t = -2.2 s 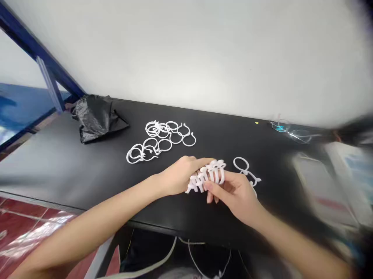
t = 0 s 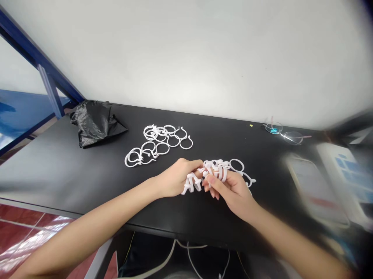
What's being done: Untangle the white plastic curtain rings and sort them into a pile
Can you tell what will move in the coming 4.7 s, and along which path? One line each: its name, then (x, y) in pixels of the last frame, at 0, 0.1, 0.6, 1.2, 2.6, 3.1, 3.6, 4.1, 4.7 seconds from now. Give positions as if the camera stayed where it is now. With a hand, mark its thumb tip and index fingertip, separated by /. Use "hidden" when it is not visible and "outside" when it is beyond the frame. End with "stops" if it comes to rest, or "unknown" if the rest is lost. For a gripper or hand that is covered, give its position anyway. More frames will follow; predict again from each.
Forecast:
large bunch of white curtain rings: (207, 174) (207, 173) (207, 174) (211, 170) (217, 170) (224, 172) (223, 165) (216, 170) (218, 167)
left hand: (202, 177)/(200, 180) (204, 176)/(209, 174) (211, 186)/(215, 170) (200, 169)/(199, 173) (204, 174)/(195, 177) (201, 166)/(193, 175) (207, 160)/(202, 162) (194, 166)/(203, 157) (200, 166)/(194, 172)
right hand: (207, 175)/(204, 189) (208, 172)/(204, 187) (196, 187)/(200, 190) (204, 174)/(199, 180) (206, 174)/(209, 189) (209, 176)/(212, 194) (211, 165)/(210, 178) (196, 187)/(202, 183) (205, 170)/(204, 181)

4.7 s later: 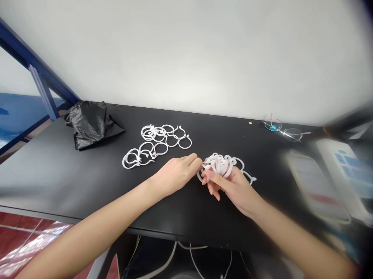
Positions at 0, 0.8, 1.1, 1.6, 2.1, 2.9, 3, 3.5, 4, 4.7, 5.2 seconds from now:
large bunch of white curtain rings: (217, 166) (223, 164) (219, 164) (224, 162) (225, 146) (164, 136) (165, 137) (167, 137) hidden hidden hidden
small bunch of three white curtain rings: (244, 172) (244, 172) (244, 172) (244, 172) (244, 172) (244, 172) (244, 172) (244, 172) (239, 172) (205, 168) (202, 165)
left hand: (200, 165)/(194, 172) (205, 168)/(195, 174) (205, 169)/(194, 175) (200, 162)/(191, 175) (217, 193)/(199, 188) (213, 186)/(199, 183) (212, 184)/(199, 182) (197, 169)/(191, 171) (199, 169)/(191, 173) (209, 172)/(203, 172) (212, 166)/(200, 161)
right hand: (204, 169)/(203, 181) (210, 168)/(214, 182) (210, 169)/(217, 184) (213, 165)/(220, 184) (211, 150)/(208, 156) (168, 141)/(169, 139) (167, 141)/(166, 135) (234, 153)/(231, 147) (242, 177)/(232, 168) (206, 171)/(206, 164) (209, 168)/(208, 161)

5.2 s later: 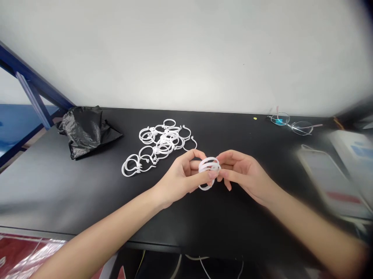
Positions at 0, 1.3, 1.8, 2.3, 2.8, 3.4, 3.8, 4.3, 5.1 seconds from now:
small bunch of three white curtain rings: (209, 171) (212, 176) (215, 170) (228, 181) (225, 173) (210, 178) (209, 186) (209, 185) (153, 139)
left hand: (220, 171)/(206, 165) (221, 185)/(238, 174) (235, 214)/(244, 200) (244, 237)/(244, 220) (218, 184)/(219, 169) (206, 180)/(212, 181) (211, 183)/(209, 181) (205, 180)/(223, 164) (154, 147)/(146, 124)
right hand: (216, 173)/(214, 164) (215, 173)/(219, 183) (217, 166)/(206, 161) (212, 175)/(198, 175) (220, 172)/(212, 179) (208, 192)/(210, 193) (200, 192)/(208, 204) (209, 194)/(211, 213) (165, 142)/(167, 136)

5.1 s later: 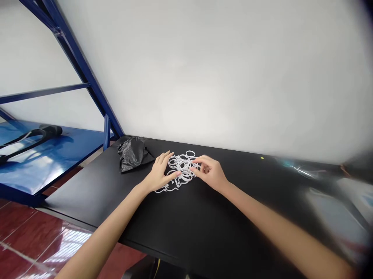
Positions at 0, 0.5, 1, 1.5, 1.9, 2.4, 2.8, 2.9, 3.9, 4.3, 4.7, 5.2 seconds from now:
pile of white curtain rings: (181, 170) (187, 171) (219, 190) (225, 194) (222, 189) stops
white plastic curtain ring: (191, 153) (191, 153) (191, 153) (203, 160) (201, 182) (201, 180) (201, 180) (199, 180) (209, 186) (215, 200) (215, 197) (194, 167)
left hand: (179, 172)/(174, 154) (193, 175)/(190, 152) (225, 196)/(222, 171) (206, 164)/(206, 160) (196, 198)/(201, 180) (201, 165)/(198, 161) (196, 198)/(196, 189) (198, 189)/(194, 187) (205, 192)/(209, 193) (217, 204)/(216, 197) (223, 220)/(221, 198) (197, 172)/(196, 165)
right hand: (190, 169)/(190, 164) (189, 171)/(189, 161) (222, 189)/(220, 179) (240, 183)/(235, 177) (238, 187)/(232, 181) (238, 188)/(232, 186) (232, 198)/(227, 193) (233, 197)/(229, 193) (227, 203)/(224, 191) (226, 208)/(221, 204) (229, 206)/(223, 203) (231, 203)/(233, 184)

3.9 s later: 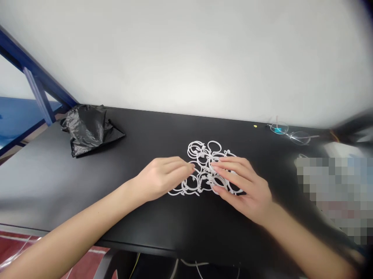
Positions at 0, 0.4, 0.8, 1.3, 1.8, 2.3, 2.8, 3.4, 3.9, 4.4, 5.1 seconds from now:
white plastic curtain ring: (193, 169) (200, 190) (200, 187) (174, 143) (166, 146) (156, 149) stops
white plastic curtain ring: (175, 183) (175, 183) (175, 183) (175, 183) (175, 183) (175, 181) (191, 177) (198, 182) (197, 180) (173, 144) (159, 142)
white plastic curtain ring: (180, 179) (180, 179) (180, 179) (180, 179) (180, 179) (180, 179) (180, 179) (180, 179) (180, 179) (180, 179) (182, 169)
left hand: (189, 174)/(194, 174) (203, 188)/(202, 179) (211, 207)/(210, 180) (179, 147)/(178, 139) (177, 162)/(174, 159) (179, 176)/(175, 176) (196, 168)/(191, 170) (208, 197)/(205, 173) (206, 196)/(206, 174) (181, 150)/(179, 139) (178, 170)/(188, 164)
right hand: (216, 183)/(213, 172) (215, 191)/(208, 190) (219, 189)/(212, 191) (221, 184)/(227, 164) (224, 182)/(219, 176) (226, 181)/(218, 180) (210, 191)/(207, 180) (214, 187)/(208, 185) (217, 187)/(209, 184) (219, 186)/(226, 161) (227, 178)/(222, 172)

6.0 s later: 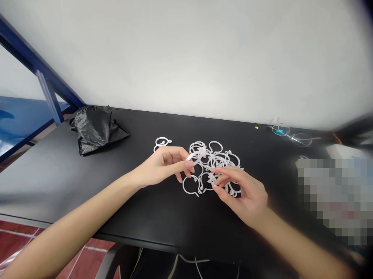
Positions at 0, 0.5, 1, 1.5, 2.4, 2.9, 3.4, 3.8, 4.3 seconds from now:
white plastic curtain ring: (195, 156) (207, 176) (202, 177) (192, 163) (163, 141) (163, 141) (163, 141) (163, 141) hidden
white plastic curtain ring: (191, 184) (191, 184) (191, 184) (191, 184) (190, 184) (198, 181) (200, 180) (198, 179) (171, 142)
left hand: (196, 165)/(191, 169) (205, 191)/(209, 188) (205, 191)/(207, 169) (195, 173)/(197, 155) (190, 176)/(190, 179) (197, 173)/(199, 175) (204, 196)/(209, 172) (203, 195)/(207, 172) (174, 147)/(173, 134)
right hand: (217, 185)/(215, 172) (220, 180)/(215, 175) (220, 184)/(215, 181) (224, 179)/(218, 168) (224, 179)/(216, 173) (210, 193)/(209, 184) (216, 186)/(210, 182) (219, 187)/(209, 182) (226, 182)/(218, 172)

